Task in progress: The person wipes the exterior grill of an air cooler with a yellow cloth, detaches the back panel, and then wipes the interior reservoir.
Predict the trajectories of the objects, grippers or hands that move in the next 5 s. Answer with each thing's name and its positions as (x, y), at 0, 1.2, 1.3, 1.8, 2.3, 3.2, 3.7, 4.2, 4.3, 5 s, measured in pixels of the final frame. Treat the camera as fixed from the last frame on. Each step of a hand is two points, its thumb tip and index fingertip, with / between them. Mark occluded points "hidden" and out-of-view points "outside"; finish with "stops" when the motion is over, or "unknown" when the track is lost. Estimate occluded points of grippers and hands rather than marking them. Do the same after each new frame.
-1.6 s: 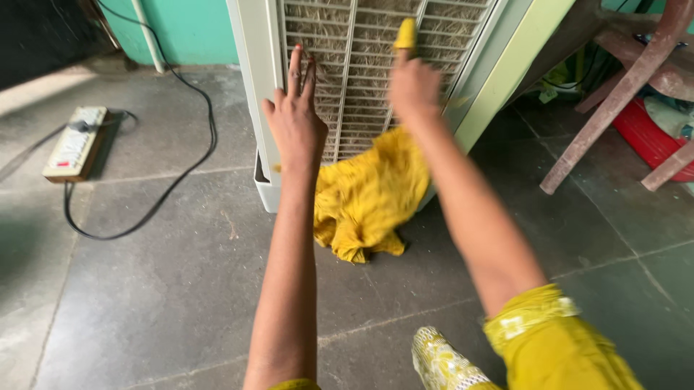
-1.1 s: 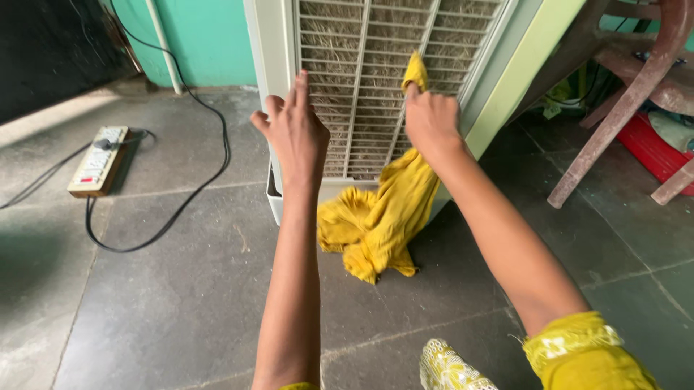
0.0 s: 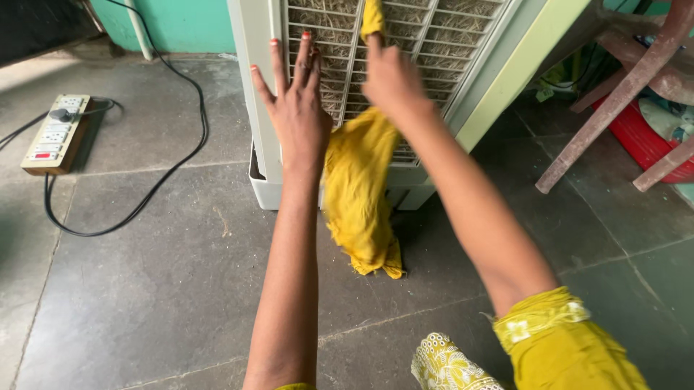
yellow cloth: (360, 184) (403, 179) (403, 178) (402, 184) (395, 191) (405, 195) (399, 210) (401, 215) (392, 206) (392, 195)
left hand: (301, 99)/(316, 44) (325, 105)/(347, 62) (325, 107)/(348, 64) (329, 109)/(350, 68) (327, 109)/(352, 68) (327, 111)/(351, 68) (328, 111)/(351, 66) (383, 128)/(381, 113) (396, 132)/(391, 120) (363, 105)/(374, 104)
right hand: (381, 66)/(380, 39) (446, 55)/(452, 15) (474, 59)/(483, 14) (428, 29)/(435, 21) (435, 61)/(434, 55) (462, 86)/(469, 59) (425, 94)/(441, 59) (413, 139)/(400, 133) (414, 117)/(404, 121) (419, 145)/(403, 115)

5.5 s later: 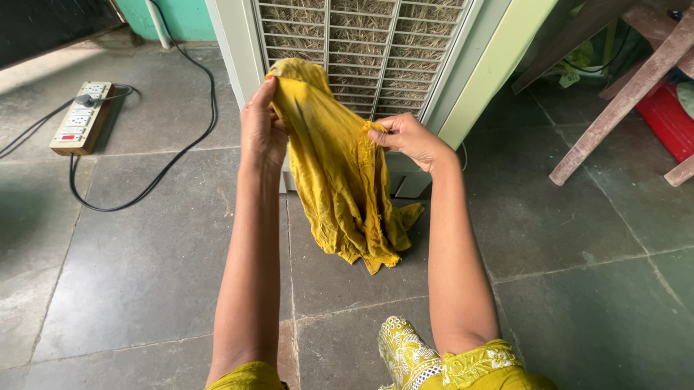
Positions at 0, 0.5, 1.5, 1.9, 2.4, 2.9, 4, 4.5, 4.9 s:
yellow cloth: (338, 173) (368, 194) (384, 189) (381, 190) (380, 203) (396, 204) (383, 208) stops
left hand: (274, 79)/(283, 81) (364, 106)/(364, 112) (307, 114)/(331, 59) (304, 108)/(327, 68) (306, 111)/(328, 72) (302, 109)/(327, 70) (310, 99)/(336, 83) (315, 103)/(338, 95) (317, 118)/(340, 88)
right hand: (370, 135)/(363, 136) (374, 107)/(361, 107) (419, 82)/(424, 49) (446, 81)/(443, 37) (396, 85)/(400, 38) (433, 111)/(450, 67) (413, 110)/(419, 54) (402, 122)/(429, 87) (383, 150)/(385, 113)

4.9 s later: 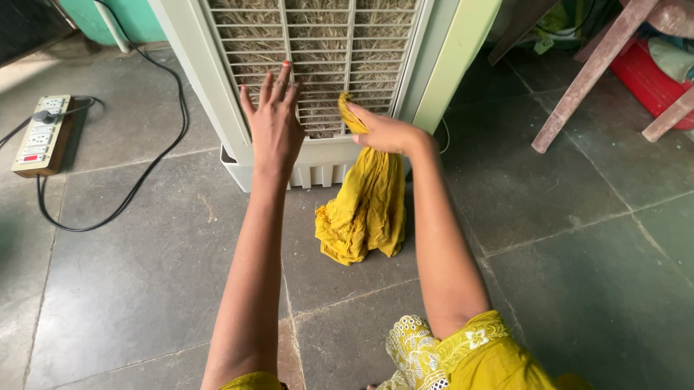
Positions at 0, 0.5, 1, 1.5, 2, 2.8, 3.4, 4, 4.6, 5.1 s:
yellow cloth: (365, 197) (358, 189) (365, 190) (375, 181) (368, 175) (355, 207) (362, 193) (352, 218) (373, 205) (368, 185)
left hand: (280, 113)/(299, 79) (275, 114)/(288, 77) (283, 123)/(289, 79) (284, 118)/(290, 78) (280, 116)/(288, 77) (283, 118)/(291, 78) (278, 121)/(288, 80) (284, 125)/(295, 91) (285, 123)/(295, 93) (277, 116)/(294, 84)
right hand: (353, 138)/(350, 100) (345, 99)/(352, 57) (381, 102)/(372, 65) (395, 82)/(394, 48) (392, 80)/(380, 36) (365, 126)/(363, 85) (389, 107)/(385, 62) (365, 124)/(370, 84) (407, 114)/(395, 80) (387, 101)/(391, 68)

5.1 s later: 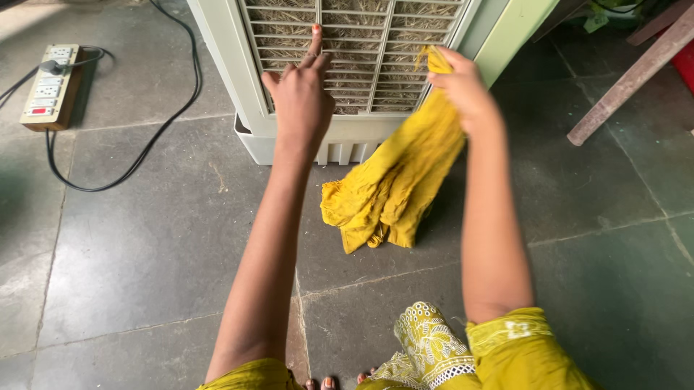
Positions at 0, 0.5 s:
left hand: (307, 90)/(329, 56) (276, 82)/(296, 51)
right hand: (429, 83)/(439, 45) (430, 99)/(428, 70)

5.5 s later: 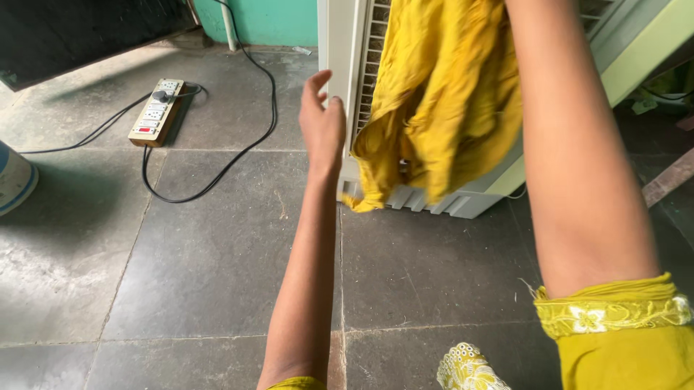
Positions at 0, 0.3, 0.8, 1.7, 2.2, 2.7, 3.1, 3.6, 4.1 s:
yellow cloth: (439, 97) (408, 147) (393, 228) (414, 238) (415, 239) (414, 240) (421, 230) (404, 209) (397, 191)
left hand: (334, 104)/(324, 71) (335, 101)/(326, 77) (376, 102)/(372, 97) (370, 105)/(368, 100) (380, 100)/(377, 100) (369, 107)/(371, 111) (365, 185)/(334, 171) (393, 131)/(407, 134) (336, 125)/(347, 121)
right hand: (426, 28)/outside (403, 114)/(391, 92) (413, 202)/(400, 203) (441, 203)/(428, 200) (437, 203)/(425, 202) (434, 203)/(420, 202) (434, 178)/(414, 171) (425, 158)/(428, 136) (462, 137)/(452, 135)

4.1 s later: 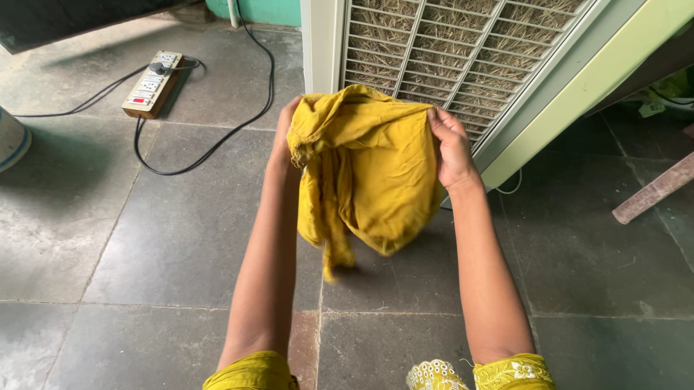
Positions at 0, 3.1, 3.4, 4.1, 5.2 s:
yellow cloth: (367, 168) hidden (459, 128) (520, 133) (382, 118)
left hand: (312, 100)/(324, 97) (342, 114)/(355, 57) (338, 116)/(359, 61) (342, 114)/(358, 65) (302, 80)/(309, 49)

